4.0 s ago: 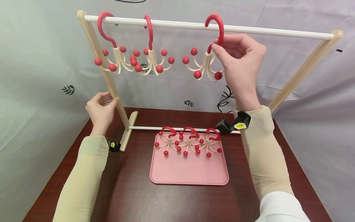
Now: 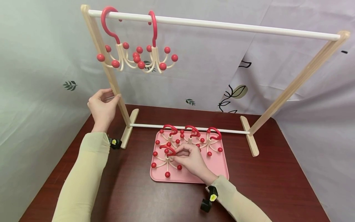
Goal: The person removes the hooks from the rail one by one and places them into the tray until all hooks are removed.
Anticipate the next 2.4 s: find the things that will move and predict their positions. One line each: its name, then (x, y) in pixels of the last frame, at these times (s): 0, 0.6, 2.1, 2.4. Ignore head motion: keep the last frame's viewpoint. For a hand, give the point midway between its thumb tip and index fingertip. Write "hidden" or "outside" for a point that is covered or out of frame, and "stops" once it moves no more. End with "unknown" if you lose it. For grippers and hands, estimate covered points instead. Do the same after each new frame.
right hand: (169, 157) (174, 144) (171, 49) (164, 39)

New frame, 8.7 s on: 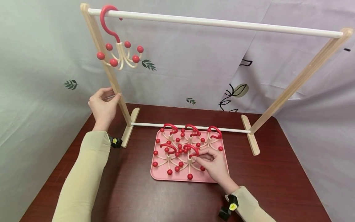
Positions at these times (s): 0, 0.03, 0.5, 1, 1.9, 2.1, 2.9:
right hand: (192, 157) (192, 158) (193, 157) (202, 139) (177, 105) (169, 95) (132, 51)

